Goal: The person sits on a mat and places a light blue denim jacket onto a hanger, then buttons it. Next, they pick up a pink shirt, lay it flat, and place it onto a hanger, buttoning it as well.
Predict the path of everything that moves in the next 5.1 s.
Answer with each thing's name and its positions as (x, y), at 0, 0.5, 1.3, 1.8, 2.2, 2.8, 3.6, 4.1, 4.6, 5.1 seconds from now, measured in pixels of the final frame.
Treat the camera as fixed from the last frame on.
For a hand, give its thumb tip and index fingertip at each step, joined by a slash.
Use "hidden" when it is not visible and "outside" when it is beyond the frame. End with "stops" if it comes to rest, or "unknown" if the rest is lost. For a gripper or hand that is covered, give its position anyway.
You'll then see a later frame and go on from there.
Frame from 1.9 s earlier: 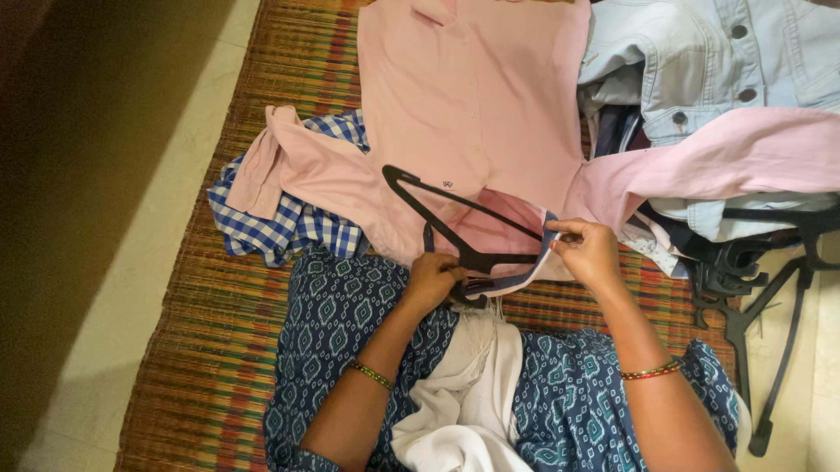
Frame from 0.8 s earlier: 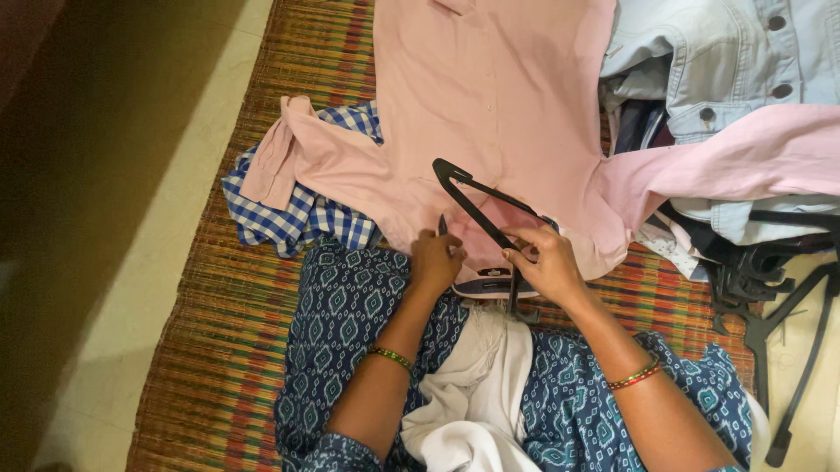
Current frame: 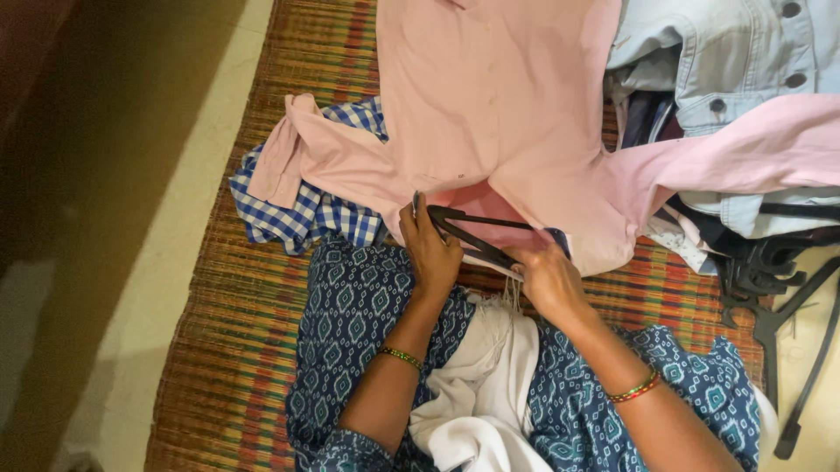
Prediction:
pink button-up shirt: (495, 125) (503, 128) (504, 123) (506, 130) (504, 132) (507, 139) (506, 131) stops
black plastic hanger: (508, 249) (505, 253) (514, 283) stops
left hand: (447, 232)/(420, 192) (477, 260)/(495, 211) (499, 244)/(497, 235) (507, 250)/(505, 242) (503, 251)/(507, 245) (509, 259)/(517, 251) (515, 256)/(519, 244) (521, 262)/(530, 245) (484, 227)/(486, 224) (498, 225)/(482, 221)
right hand: (518, 267)/(507, 247) (518, 273)/(502, 260) (528, 268)/(527, 260) (531, 262)/(528, 254) (532, 257)/(528, 250) (531, 259)/(530, 251) (531, 249)/(529, 238) (535, 243)/(529, 235) (558, 234)/(545, 222) (511, 264)/(491, 246)

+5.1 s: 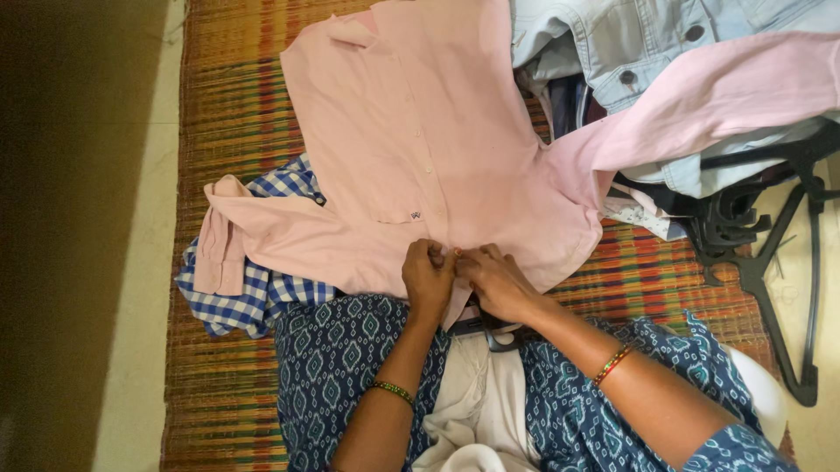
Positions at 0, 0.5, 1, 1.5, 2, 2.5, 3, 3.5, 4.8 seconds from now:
left hand: (455, 252)/(439, 252) (449, 251)/(444, 247) (449, 252)/(446, 244) (453, 251)/(449, 242) (462, 250)/(462, 244) (463, 241)/(466, 236) (472, 239)/(463, 231) (465, 244)/(444, 238) (467, 298)/(450, 291)
right hand: (478, 288)/(454, 275) (501, 251)/(490, 243) (463, 255)/(464, 250) (470, 248)/(471, 253) (473, 241)/(474, 247) (471, 241)/(472, 243) (475, 233)/(472, 240) (478, 236)/(476, 242) (513, 346)/(509, 343)

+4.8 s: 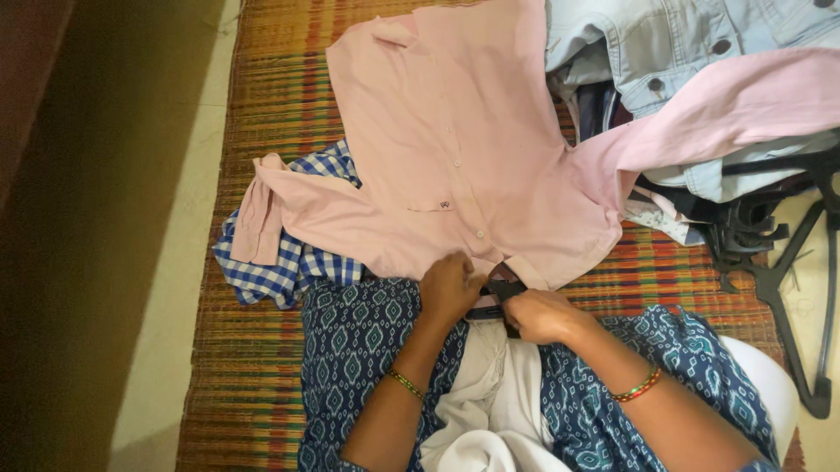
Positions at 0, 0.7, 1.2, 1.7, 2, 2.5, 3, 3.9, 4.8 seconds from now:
pink button-up shirt: (459, 152) (455, 151) (453, 152) (439, 148) (437, 137) (437, 139) (450, 132) (557, 126) (716, 71)
black plastic hanger: (503, 288) (497, 286) (506, 265) (519, 226) (488, 196) (475, 192) (506, 178) outside outside
left hand: (483, 278)/(468, 270) (476, 261)/(469, 255) (476, 245)/(471, 240) (447, 248)/(449, 225) (421, 232)/(415, 211) (409, 228)/(405, 213) (481, 256)/(463, 217) (458, 207)/(506, 222) outside
right hand: (525, 325)/(521, 323) (498, 318)/(516, 310) (522, 282)/(537, 278) (563, 232)/(572, 209) (602, 208)/(594, 173) (631, 179)/(626, 170) (551, 231)/(574, 160) (780, 174)/(839, 122) outside

